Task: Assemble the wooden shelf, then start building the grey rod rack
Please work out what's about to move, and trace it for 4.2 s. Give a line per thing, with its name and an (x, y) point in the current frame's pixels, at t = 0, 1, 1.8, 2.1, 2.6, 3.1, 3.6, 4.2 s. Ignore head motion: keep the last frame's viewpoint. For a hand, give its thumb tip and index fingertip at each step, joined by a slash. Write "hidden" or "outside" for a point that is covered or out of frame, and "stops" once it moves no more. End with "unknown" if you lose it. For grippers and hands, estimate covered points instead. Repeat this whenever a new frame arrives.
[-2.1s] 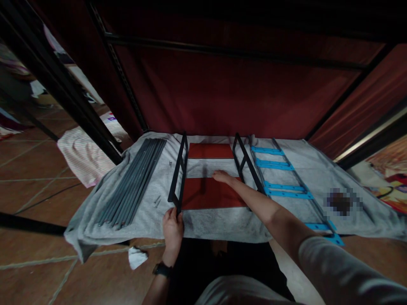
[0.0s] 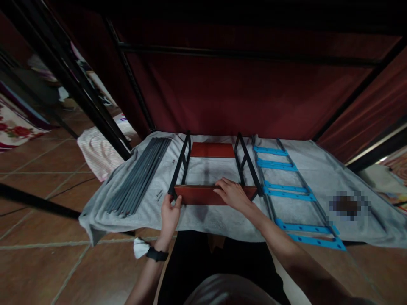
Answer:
small metal screw: (158, 194) (158, 194) (158, 194) (154, 198) (156, 198) (164, 187) (171, 189) (170, 189)
left hand: (180, 196)/(177, 193) (174, 196)/(178, 193) (173, 200)/(178, 190) (153, 202)/(157, 197) (156, 201)/(158, 201) (155, 186)/(157, 187) (162, 187)/(164, 187) (162, 187)/(162, 188)
right hand: (215, 190)/(215, 188) (203, 194)/(197, 182) (180, 197)/(168, 185) (181, 197)/(168, 186) (181, 197)/(168, 185) (181, 198)/(168, 184) (182, 197)/(170, 183) (183, 193)/(175, 186)

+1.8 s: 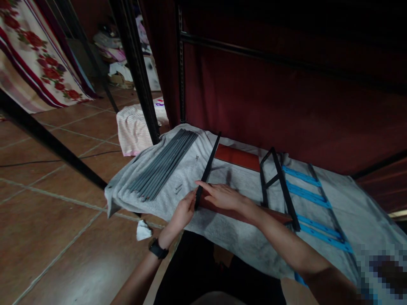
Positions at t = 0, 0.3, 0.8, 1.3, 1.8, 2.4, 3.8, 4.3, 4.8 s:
reddish-brown wooden shelf board: (240, 209) (239, 210) (240, 210) (239, 210) (237, 211) (236, 206) (240, 208) (237, 207) (232, 206)
small metal screw: (178, 186) (174, 189) (175, 190) (190, 183) (196, 187) (195, 186) (196, 188) (197, 187) (199, 186)
left hand: (196, 199)/(202, 190) (175, 195)/(179, 190) (177, 194)/(178, 194) (187, 181)/(186, 182) (193, 184)/(192, 184) (192, 184)/(190, 185) (195, 187)/(193, 188) (194, 187)/(194, 188) (193, 187)/(198, 188)

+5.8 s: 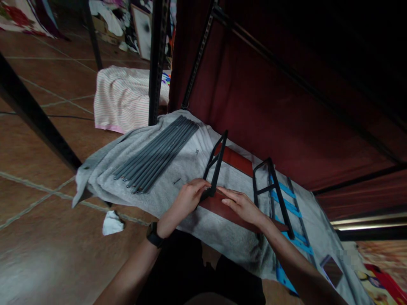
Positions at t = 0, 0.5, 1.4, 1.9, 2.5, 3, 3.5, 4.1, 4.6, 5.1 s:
reddish-brown wooden shelf board: (239, 213) (243, 212) (251, 215) stops
left hand: (206, 187)/(212, 190) (206, 188)/(209, 189) (212, 186)/(206, 183) (212, 185)/(205, 182) (213, 185)/(205, 184) (210, 188)/(207, 183) (202, 191)/(206, 185) (212, 189)/(209, 186) (218, 186)/(210, 187) (217, 185)/(208, 186)
right hand: (223, 201)/(215, 188) (222, 200)/(214, 187) (236, 204)/(229, 195) stops

